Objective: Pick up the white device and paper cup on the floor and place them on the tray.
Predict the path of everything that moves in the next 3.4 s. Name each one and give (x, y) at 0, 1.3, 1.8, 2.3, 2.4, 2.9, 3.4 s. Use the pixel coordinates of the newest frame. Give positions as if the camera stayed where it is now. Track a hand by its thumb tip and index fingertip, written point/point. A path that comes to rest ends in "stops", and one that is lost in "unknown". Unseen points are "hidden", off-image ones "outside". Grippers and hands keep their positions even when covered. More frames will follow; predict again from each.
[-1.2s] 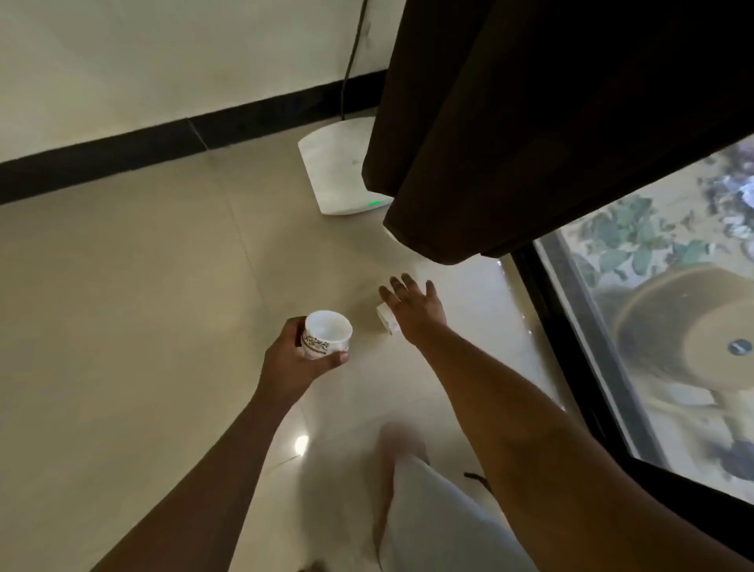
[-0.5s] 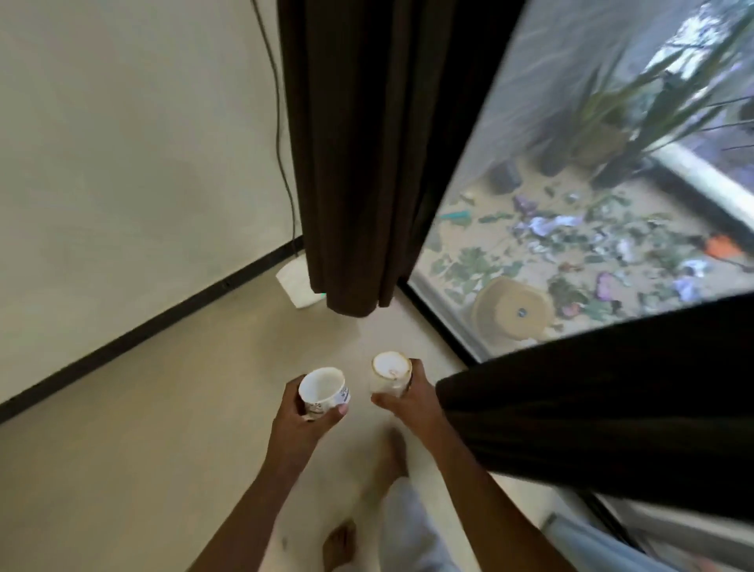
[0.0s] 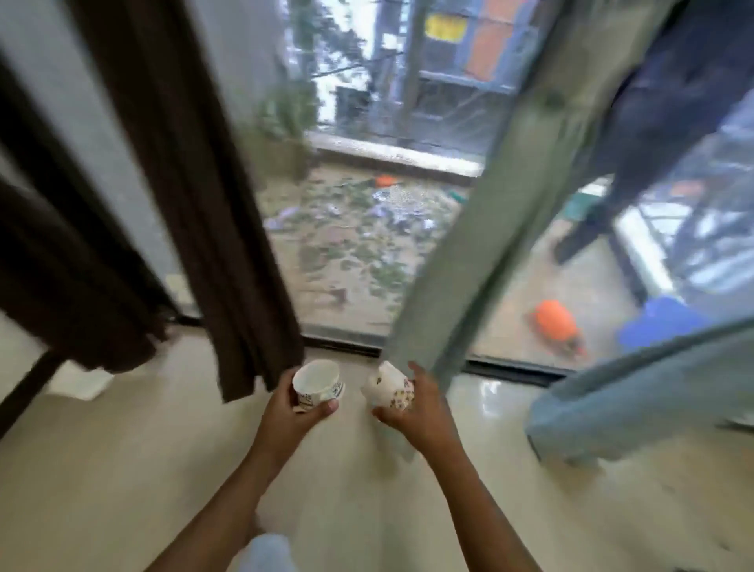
white cup with dark patterned band: (318, 384) outside outside outside outside outside outside
white cup with floral print: (390, 388) outside outside outside outside outside outside
left hand: (342, 411)/(318, 374) outside outside outside outside outside outside
right hand: (371, 411)/(402, 366) outside outside outside outside outside outside

